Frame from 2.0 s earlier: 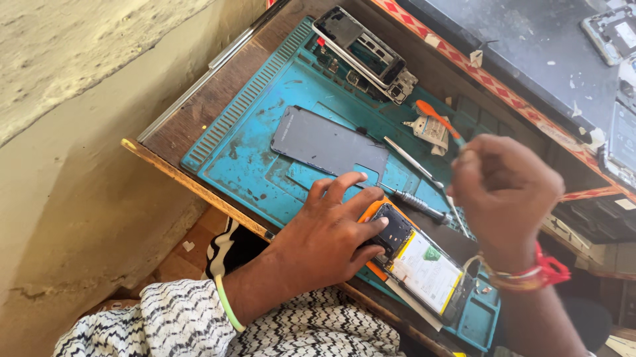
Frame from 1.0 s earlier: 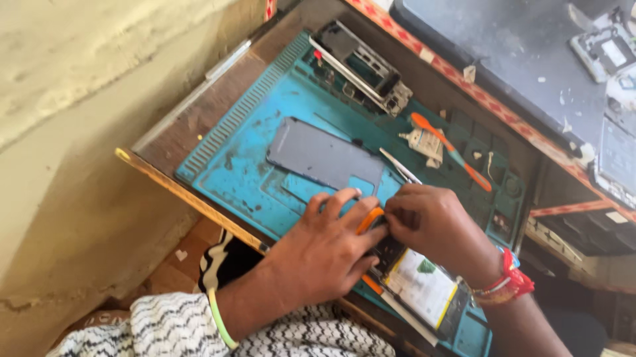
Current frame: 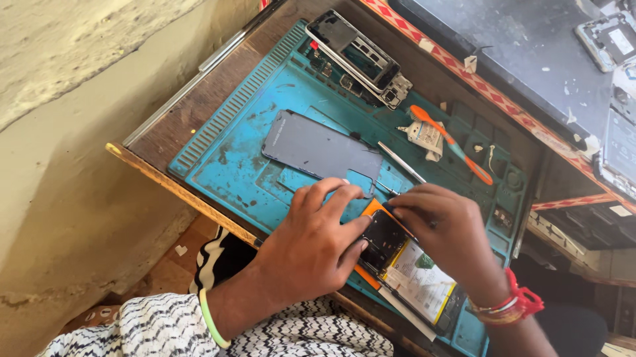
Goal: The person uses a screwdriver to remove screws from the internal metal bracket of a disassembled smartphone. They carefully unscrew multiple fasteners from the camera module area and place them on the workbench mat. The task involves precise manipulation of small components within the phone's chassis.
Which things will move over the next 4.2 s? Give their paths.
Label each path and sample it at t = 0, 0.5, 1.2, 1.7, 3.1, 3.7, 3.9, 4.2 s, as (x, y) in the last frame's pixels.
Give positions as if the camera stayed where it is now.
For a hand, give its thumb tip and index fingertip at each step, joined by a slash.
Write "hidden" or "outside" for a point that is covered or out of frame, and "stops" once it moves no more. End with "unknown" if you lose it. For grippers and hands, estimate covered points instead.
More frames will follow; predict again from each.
left hand: (361, 248)/(365, 221) (378, 270)/(387, 218) (377, 270)/(386, 221) (375, 268)/(384, 220) (360, 231)/(358, 200) (364, 258)/(360, 176) (366, 257)/(360, 175) (358, 270)/(362, 178)
right hand: (399, 213)/(394, 198) (386, 210)/(380, 202) (388, 212)/(382, 206) (391, 223)/(382, 215) (452, 188)/(452, 219) (375, 229)/(369, 212) (373, 223)/(369, 215) (379, 224)/(373, 212)

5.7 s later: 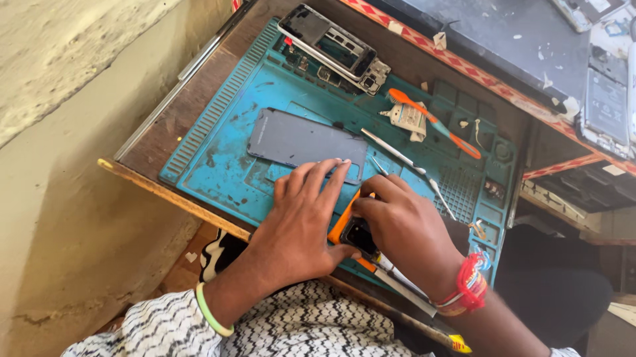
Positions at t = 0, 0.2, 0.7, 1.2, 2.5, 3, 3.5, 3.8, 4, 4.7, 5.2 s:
opened smartphone with exposed battery: (396, 260) (396, 261) (401, 266) (402, 265) (412, 246) (404, 255) (407, 259) (404, 253) (405, 252) (391, 260) (386, 264)
left hand: (353, 254)/(342, 164) (353, 256)/(342, 163) (357, 257)/(343, 162) (357, 258)/(345, 163) (357, 258)/(358, 223) (353, 258)/(354, 223) (351, 259)/(354, 221) (351, 261)/(355, 218) (354, 262)/(356, 217) (352, 270)/(359, 185) (350, 267)/(352, 163)
right hand: (371, 225)/(357, 212) (363, 218)/(353, 205) (371, 232)/(362, 222) (370, 225)/(366, 218) (481, 140)/(458, 154) (385, 209)/(373, 198) (394, 205)/(393, 203) (402, 177)/(401, 173) (418, 172)/(432, 183) (375, 222)/(370, 207) (365, 223)/(348, 207)

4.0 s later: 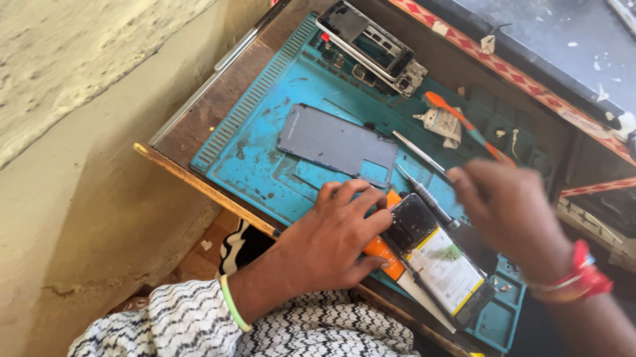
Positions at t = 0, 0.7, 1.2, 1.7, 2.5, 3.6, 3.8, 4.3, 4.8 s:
opened smartphone with exposed battery: (437, 262) (421, 269) (415, 272) (418, 273) (426, 269) (424, 273) (424, 270) (427, 279) (423, 278)
flat orange and white box: (407, 279) (404, 286) (404, 288) (405, 288) (405, 289) (404, 287) (404, 287) (363, 234) (367, 230)
left hand: (381, 267)/(388, 222) (379, 275)/(394, 189) (377, 272)/(389, 166) (371, 266)/(388, 176) (385, 265)/(387, 194) (378, 252)/(388, 176) (379, 254)/(384, 179) (379, 261)/(389, 188) (379, 280)/(396, 181)
right hand: (454, 180)/(467, 192) (405, 229)/(402, 213) (394, 228)/(379, 211) (395, 232)/(380, 210) (398, 218)/(394, 208) (391, 234)/(385, 215) (387, 224)/(387, 212) (388, 235)/(383, 223) (393, 232)/(389, 221)

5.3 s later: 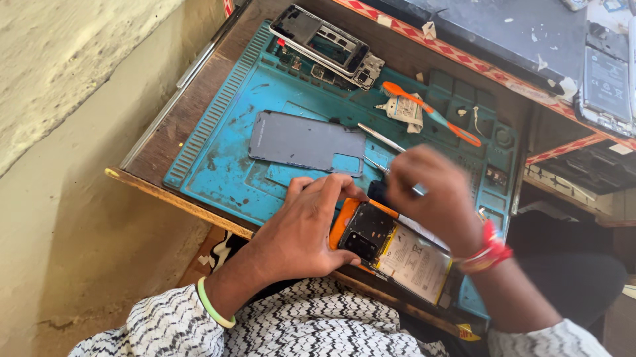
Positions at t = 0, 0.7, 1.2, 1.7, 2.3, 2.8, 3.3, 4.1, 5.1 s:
opened smartphone with exposed battery: (399, 255) (401, 258) (395, 261) (399, 249) (397, 248) (389, 245) (395, 247) (387, 250) (387, 252)
flat orange and white box: (343, 223) (344, 221) (342, 224) (340, 224) (390, 233) (382, 230) (387, 235) (366, 266) (367, 267)
flat black phone: (380, 193) (380, 193) (380, 193) (419, 209) outside outside hidden hidden hidden
left hand: (357, 265)/(353, 188) (361, 267)/(360, 162) (351, 265)/(354, 166) (354, 266)/(365, 192) (349, 268)/(360, 197) (345, 265)/(357, 189) (348, 268)/(356, 194) (349, 267)/(357, 173) (349, 265)/(352, 157)
right hand: (393, 181)/(393, 175) (372, 216)/(361, 207) (361, 210)/(358, 199) (453, 233)/(461, 203) outside outside unknown

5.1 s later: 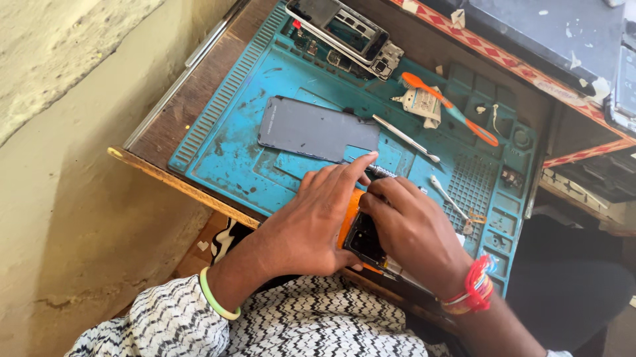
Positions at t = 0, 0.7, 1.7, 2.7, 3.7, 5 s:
flat orange and white box: (380, 269) (390, 269) (393, 270) (396, 275) (392, 272) (390, 275)
left hand: (359, 265)/(372, 153) (362, 262)/(369, 153) (361, 260)/(361, 183) (364, 263)/(368, 179) (360, 260)/(369, 169) (360, 259)/(356, 183)
right hand: (379, 222)/(365, 202) (378, 220)/(377, 209) (410, 172)/(412, 168) (380, 215)/(368, 192) (393, 191)/(388, 182) (373, 204)/(367, 196)

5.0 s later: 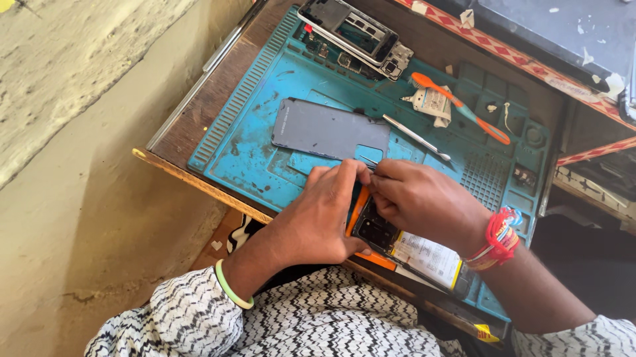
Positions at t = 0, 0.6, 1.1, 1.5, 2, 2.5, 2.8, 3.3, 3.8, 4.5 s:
opened smartphone with exposed battery: (414, 248) (413, 244) (415, 240) (416, 239) (415, 236) (416, 235) (411, 238) (413, 237) (417, 237) (411, 234)
left hand: (370, 253)/(366, 179) (370, 253)/(368, 183) (369, 255)/(369, 184) (369, 261)/(382, 161) (364, 258)/(382, 165) (364, 257)/(378, 172) (363, 257)/(378, 175) (363, 257)/(371, 186) (362, 258)/(373, 186) (363, 253)/(367, 179)
right hand: (382, 200)/(377, 192) (383, 189)/(378, 176) (426, 150)/(421, 150) (475, 170)/(467, 189) (578, 294)/(564, 300) (493, 266)/(503, 245) (467, 244)/(468, 230) (476, 223)/(479, 222) (549, 221)/(562, 208) (464, 232)/(465, 225)

